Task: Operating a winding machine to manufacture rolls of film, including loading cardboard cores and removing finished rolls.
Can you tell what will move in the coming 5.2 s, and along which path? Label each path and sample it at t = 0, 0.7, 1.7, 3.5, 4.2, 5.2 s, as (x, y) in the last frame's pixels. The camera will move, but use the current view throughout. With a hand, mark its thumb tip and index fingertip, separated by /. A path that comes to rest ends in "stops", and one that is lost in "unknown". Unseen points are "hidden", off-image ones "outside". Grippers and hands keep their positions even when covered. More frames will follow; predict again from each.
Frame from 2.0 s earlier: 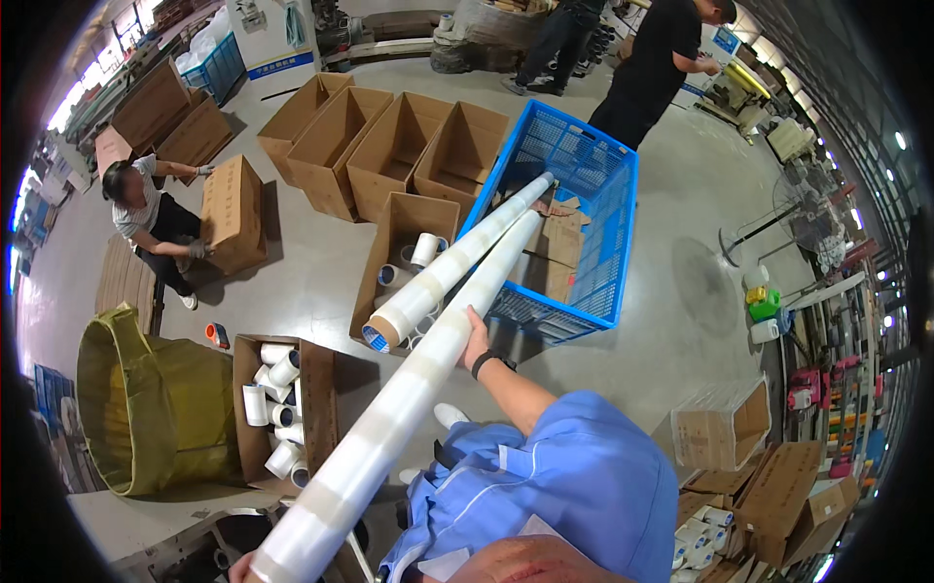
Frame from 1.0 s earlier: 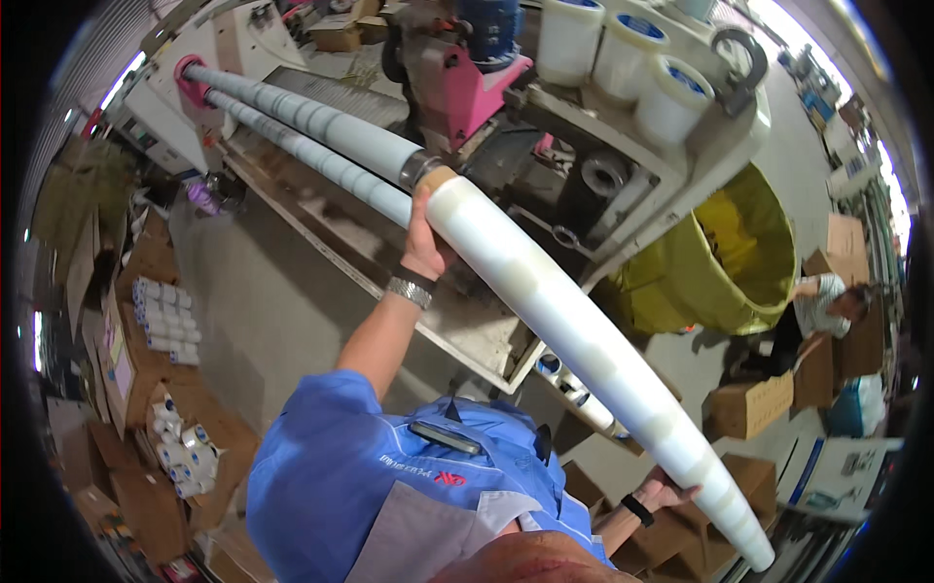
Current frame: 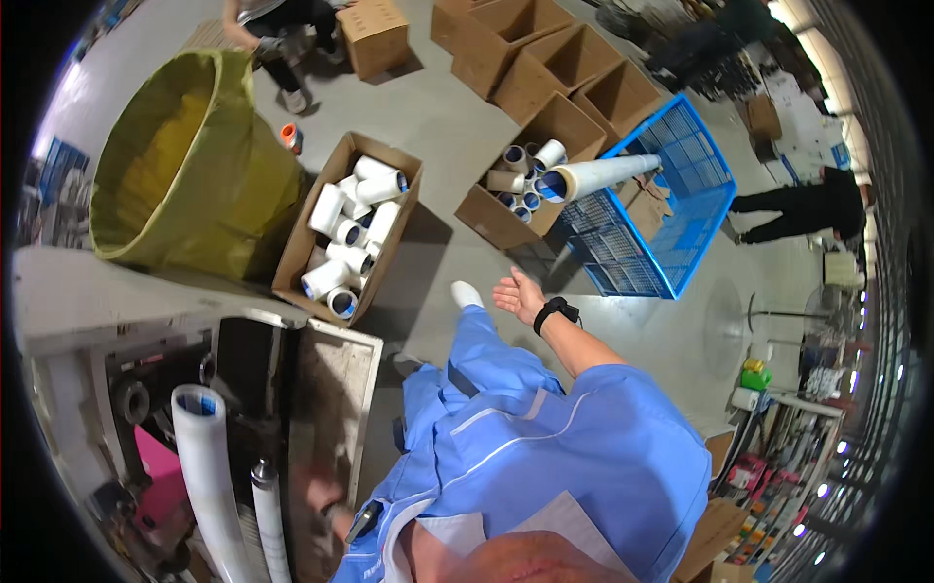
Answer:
long white film roll on a cardboard core: (219, 525) (219, 525) (219, 525) (219, 525) outside outside
long white film roll on a cardboard core: (604, 172) (633, 176) (440, 321) outside (305, 559) outside
left hand: (305, 463)/(310, 455) (547, 222)/(551, 190) (283, 434)/(289, 426) outside outside unknown
right hand: (514, 270)/(501, 283) (605, 287)/(580, 293) (558, 224)/(533, 228) (209, 513)/(195, 467) (247, 568)/(231, 554) outside/(238, 574)

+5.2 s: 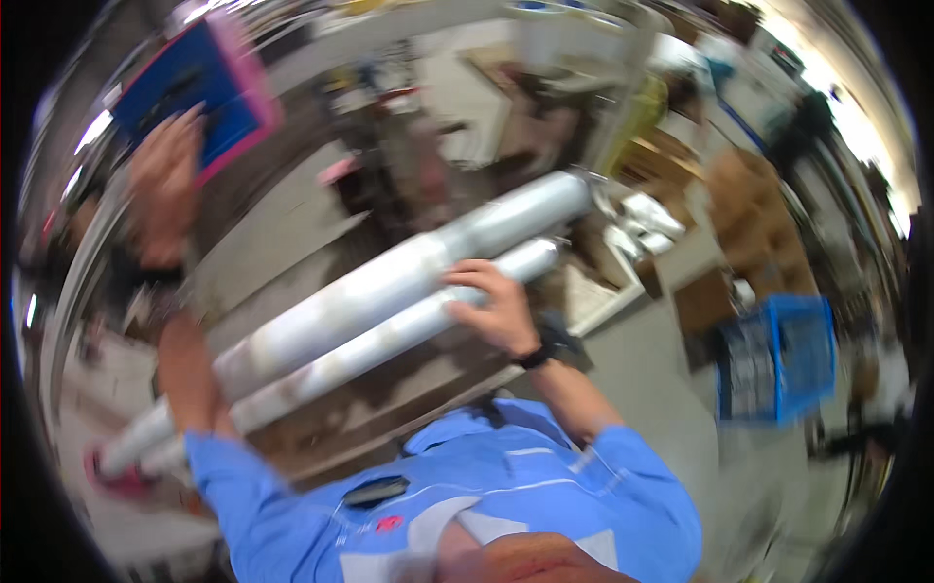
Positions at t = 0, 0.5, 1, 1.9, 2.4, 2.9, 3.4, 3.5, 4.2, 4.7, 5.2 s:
long white film roll on a cardboard core: (285, 343) (285, 343) (285, 343) (285, 343) (285, 343) (285, 343) (260, 360) (259, 364) (247, 388) (249, 387) (251, 376)
long white film roll on a cardboard core: (314, 382) (294, 395) stops
left hand: (191, 129)/(194, 110) (170, 97)/(176, 80) (164, 106)/(165, 98) (197, 166)/(191, 135) (205, 183)/(198, 153) (300, 316)/(271, 299) (293, 326)/(271, 315) (294, 325)/(274, 315) (297, 315)/(278, 309) (293, 314)/(279, 310) (269, 272)/(243, 259)
right hand: (456, 301)/(453, 279) (545, 365)/(541, 366) (574, 428)/(573, 434) (574, 416)/(572, 421) (582, 417)/(581, 422) (589, 411)/(587, 414) (583, 388)/(583, 389) (581, 391)/(581, 391) (580, 438)/(584, 438) (579, 428)/(581, 430) (586, 434)/(587, 435)

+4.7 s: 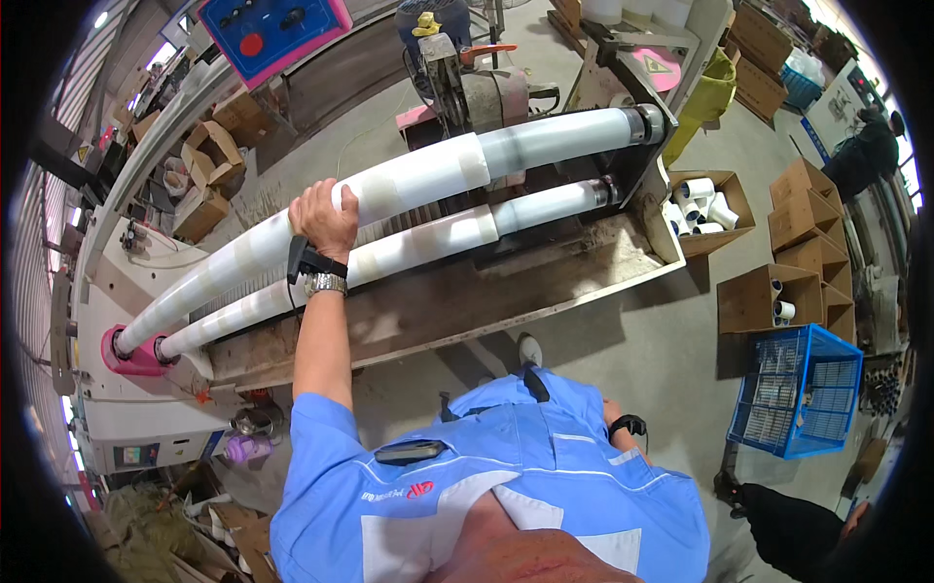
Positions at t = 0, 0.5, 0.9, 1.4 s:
left hand: (346, 189)/(334, 184) (333, 146)/(313, 133) (309, 18)/(287, 14) outside

